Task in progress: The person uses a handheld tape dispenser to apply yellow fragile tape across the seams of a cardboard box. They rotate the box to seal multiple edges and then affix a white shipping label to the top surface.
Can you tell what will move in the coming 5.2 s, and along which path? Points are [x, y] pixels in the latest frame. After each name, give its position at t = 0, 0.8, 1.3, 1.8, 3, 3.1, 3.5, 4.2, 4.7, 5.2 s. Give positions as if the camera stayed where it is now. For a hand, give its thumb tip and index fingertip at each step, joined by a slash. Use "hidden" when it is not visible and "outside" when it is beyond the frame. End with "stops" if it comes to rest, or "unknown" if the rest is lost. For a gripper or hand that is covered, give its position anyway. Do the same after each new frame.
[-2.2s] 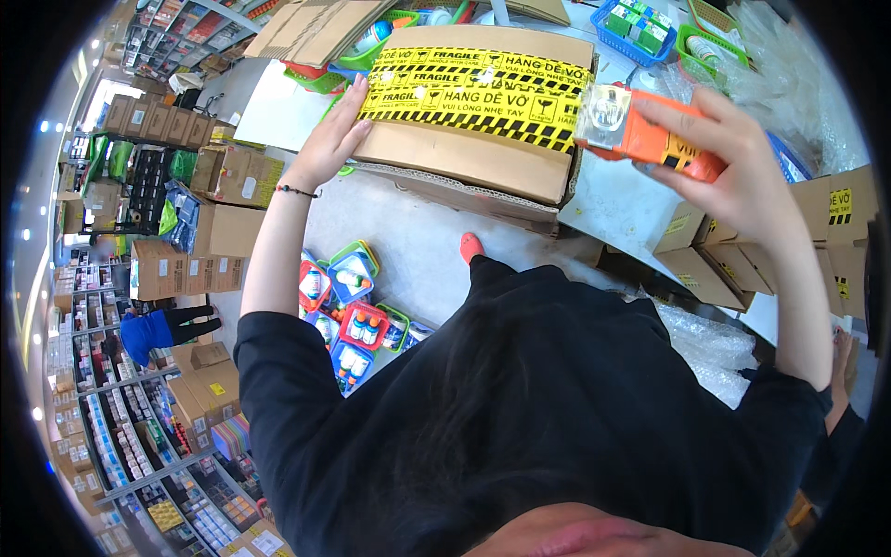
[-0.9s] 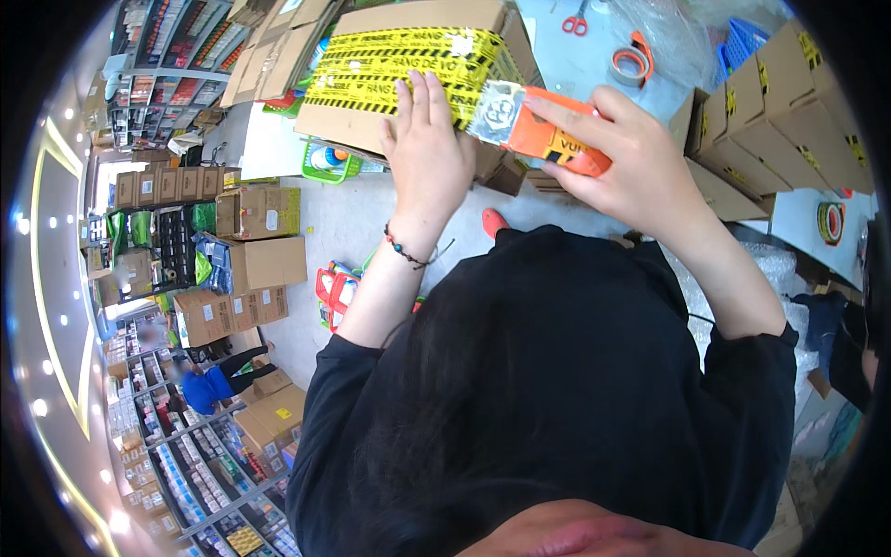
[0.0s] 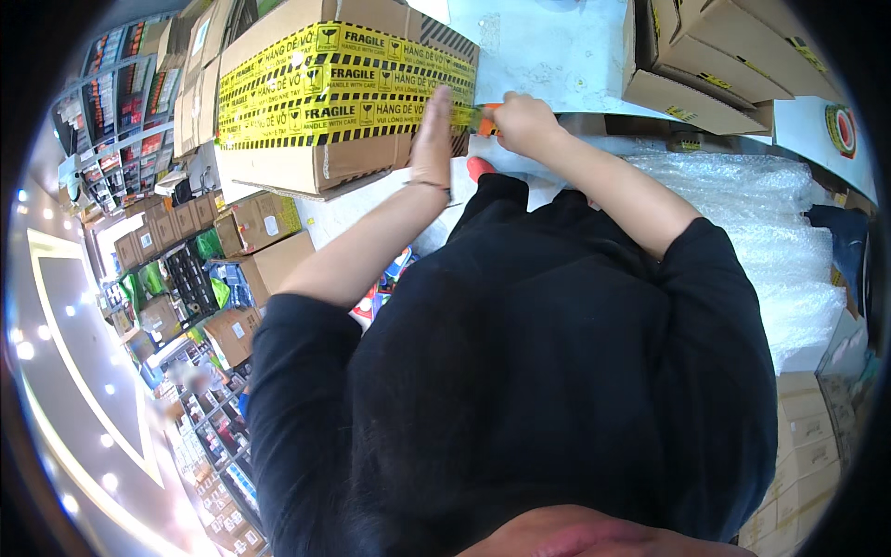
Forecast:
cardboard box with yellow fragile tape: [348, 97] [273, 107] [301, 94] [308, 89] [333, 142] [333, 142] [333, 142] [333, 142] [333, 142] [334, 151]
orange tape dispenser with yellow tape: [489, 121] [477, 166] hidden hidden [469, 239] [461, 252] [492, 250] [476, 251] [479, 250] [497, 255]
left hand: [438, 131]/[444, 91] [170, 116]/[193, 89] [239, 49]/[268, 30] [257, 137]/[274, 94] [381, 215]/[440, 208] [388, 213]/[438, 216] [231, 137]/[243, 130] [290, 117]/[259, 108] [307, 138]/[285, 106] [379, 200]/[353, 155]
right hand: [512, 137]/[498, 112] outside outside [505, 59]/[501, 28] [503, 265]/[460, 229] [489, 276]/[442, 249] [510, 276]/[481, 242] [496, 279]/[462, 245] [499, 279]/[465, 246] [514, 290]/[480, 256]

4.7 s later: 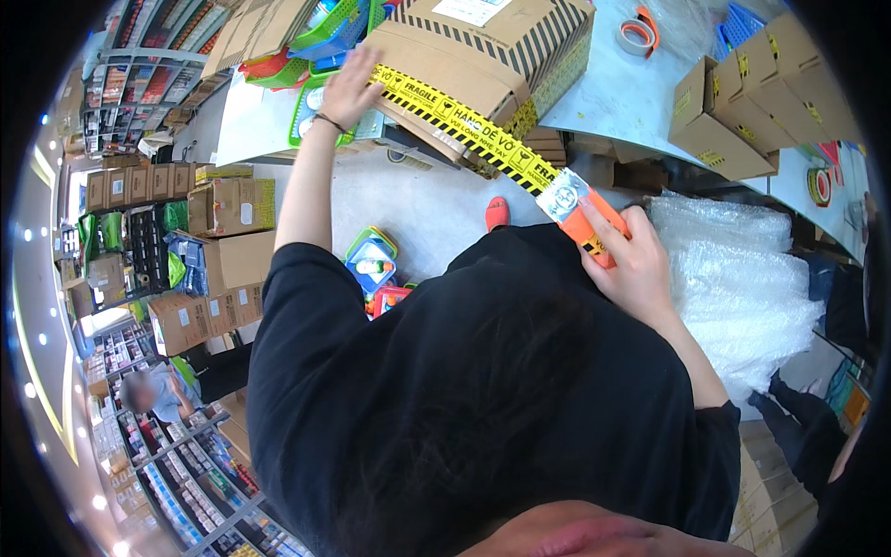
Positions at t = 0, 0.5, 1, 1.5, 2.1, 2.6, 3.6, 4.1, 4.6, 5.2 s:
cardboard box with yellow fragile tape: [476, 70] [471, 81] [471, 93] [485, 88] [475, 95] [442, 96] [423, 35] [454, 56] [471, 76] [462, 70]
orange tape dispenser with yellow tape: [583, 217] [594, 226] [580, 209] [605, 230] [513, 177] [508, 172] [508, 111] [551, 102] [593, 159] [518, 156]
left hand: [388, 84]/[382, 44] [453, 165]/[460, 103] [457, 170]/[465, 120] [465, 147]/[493, 106] [452, 187]/[482, 136] [428, 124]/[422, 86] [469, 135]/[434, 51] [480, 97]/[457, 50] [453, 100]/[480, 69] [445, 152]/[485, 98]
right hand: [590, 252]/[584, 204] [599, 267]/[592, 218] [586, 235]/[579, 199] [617, 264]/[612, 225] [524, 200]/[517, 171] [535, 116]/[511, 127] [513, 149]/[524, 69] [558, 131]/[541, 70] [607, 193]/[595, 145] [530, 177]/[519, 149]

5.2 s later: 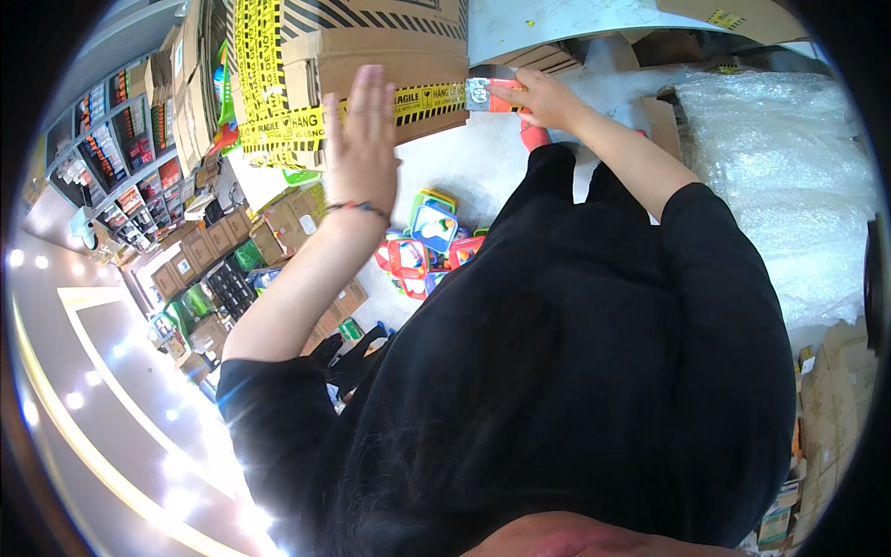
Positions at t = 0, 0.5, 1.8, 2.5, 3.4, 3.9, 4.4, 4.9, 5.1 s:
cardboard box with yellow fragile tape: [348, 72] [319, 77] [368, 49] [382, 58] [383, 64] [376, 52] [271, 102] [251, 86] [238, 113]
orange tape dispenser with yellow tape: [496, 95] [489, 93] [478, 140] [597, 176] [494, 137] [494, 137] [494, 137] [380, 84] [362, 107]
left hand: [393, 153]/[388, 85] [294, 92]/[261, 59] [261, 90]/[234, 63] [433, 128]/[433, 92] [513, 227]/[532, 200] [287, 95]/[306, 81] [224, 127]/[228, 100] [269, 107]/[220, 102] [327, 98]/[267, 73]
right hand: [520, 110]/[488, 89] [488, 48]/[494, 65] [487, 173]/[492, 84] [616, 195]/[586, 154] [531, 126]/[522, 100] [526, 35]/[522, 49] [404, 96]/[427, 71] [403, 104]/[358, 46] [393, 128]/[324, 83]

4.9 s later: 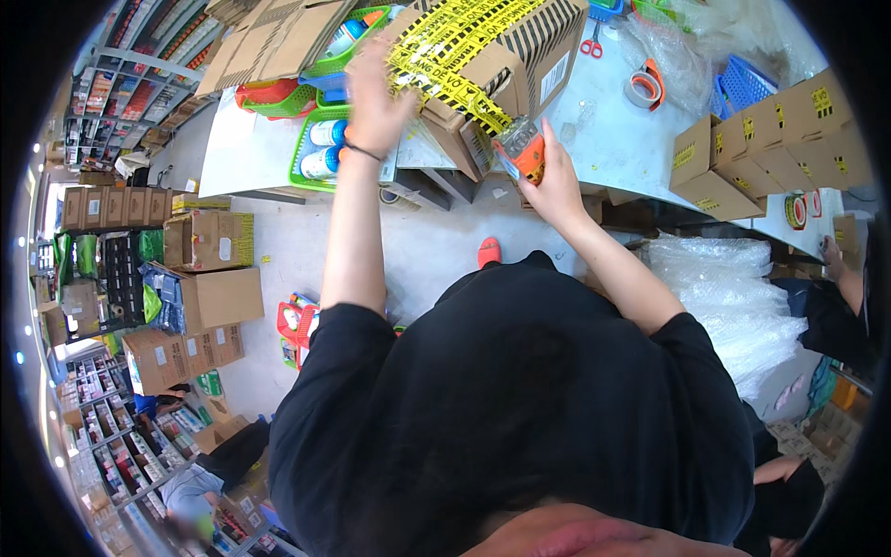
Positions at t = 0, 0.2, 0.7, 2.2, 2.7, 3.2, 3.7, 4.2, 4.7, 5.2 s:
cardboard box with yellow fragile tape: [480, 67] [474, 73] [488, 92] [484, 73] [484, 73] [484, 73] [484, 73] [501, 98] [510, 109] [439, 101]
orange tape dispenser with yellow tape: [522, 149] [541, 157] [569, 189] [585, 248] [571, 204] [565, 202] [577, 205] [588, 243] [543, 192] [587, 235]
left hand: [417, 91]/[389, 45] [477, 126]/[471, 69] [452, 113]/[487, 84] [362, 49]/[370, 56] [384, 63]/[368, 51] [376, 65]/[337, 35] [386, 108]/[374, 41] [423, 141]/[473, 115] [435, 163]/[461, 135] [455, 204]/[477, 185]
right hand: [521, 173]/[548, 116] [550, 185]/[555, 124] [575, 223]/[570, 174] [587, 281]/[585, 223] [568, 237]/[560, 170] [564, 243]/[560, 177] [568, 245]/[560, 180] [568, 275]/[563, 237] [497, 219]/[492, 191] [501, 210]/[501, 185]

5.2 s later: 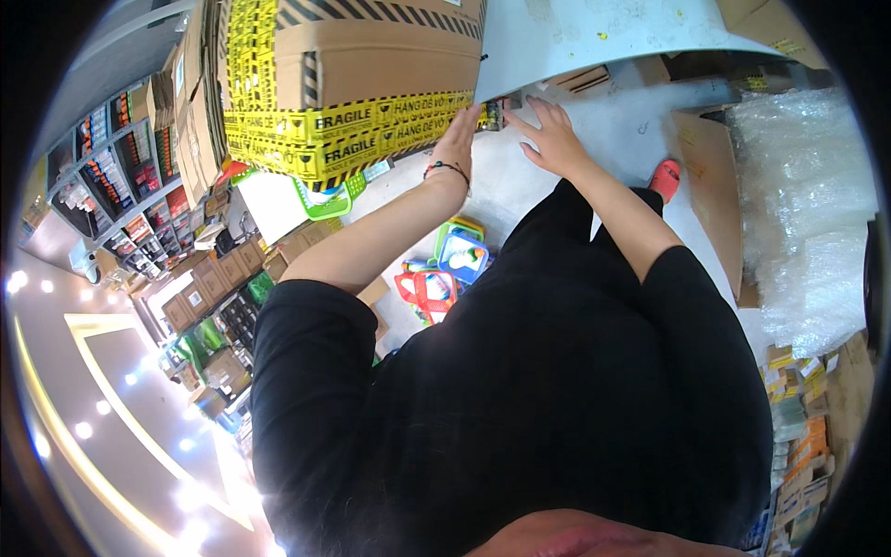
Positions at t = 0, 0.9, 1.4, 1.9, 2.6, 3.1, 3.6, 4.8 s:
cardboard box with yellow fragile tape: [351, 84] [298, 63] [309, 58] [266, 225] [367, 359] stops
orange tape dispenser with yellow tape: [491, 116] [491, 116] [491, 116] [491, 116] [491, 116] [649, 104] [657, 139] [659, 244]
left hand: [460, 163]/[475, 126] [250, 63]/[265, 70] [272, 56]/[279, 32] [510, 138]/[475, 68] [605, 248]/[591, 216] [590, 248]/[587, 234] [587, 240]/[585, 234] [589, 213]/[658, 198]
right hand: [526, 133]/[504, 108] outside [615, 45]/[658, 1] [600, 142]/[627, 74] [672, 200]/[680, 171] [654, 122]/[646, 102] [647, 155]/[654, 135] [672, 297]/[711, 220]

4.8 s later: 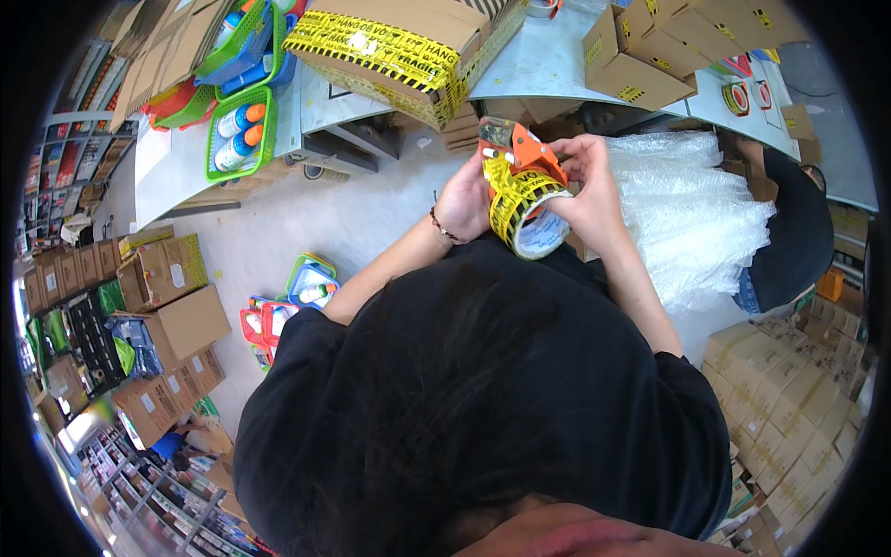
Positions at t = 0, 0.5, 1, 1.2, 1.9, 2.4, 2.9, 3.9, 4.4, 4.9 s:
orange tape dispenser with yellow tape: [523, 178] [529, 198] [527, 210] [525, 214] [523, 227] [523, 218] [516, 228] [568, 209] [610, 210] [609, 221]
left hand: [479, 148]/[523, 148] [474, 171]/[483, 178] [489, 187]/[491, 188] [488, 189]/[491, 190] [485, 196]/[485, 203] [481, 200]/[478, 196] [474, 188]/[478, 186] [390, 131]/[382, 119] [412, 148]/[416, 132] [409, 181]/[422, 179]
right hand: [538, 195]/[559, 141] [546, 217]/[543, 152] [552, 229]/[535, 157] [549, 237]/[533, 165] [549, 244]/[526, 191] [527, 256]/[535, 165] [529, 258]/[529, 193] [585, 235]/[587, 170] [636, 233]/[623, 172] [631, 237]/[615, 194]

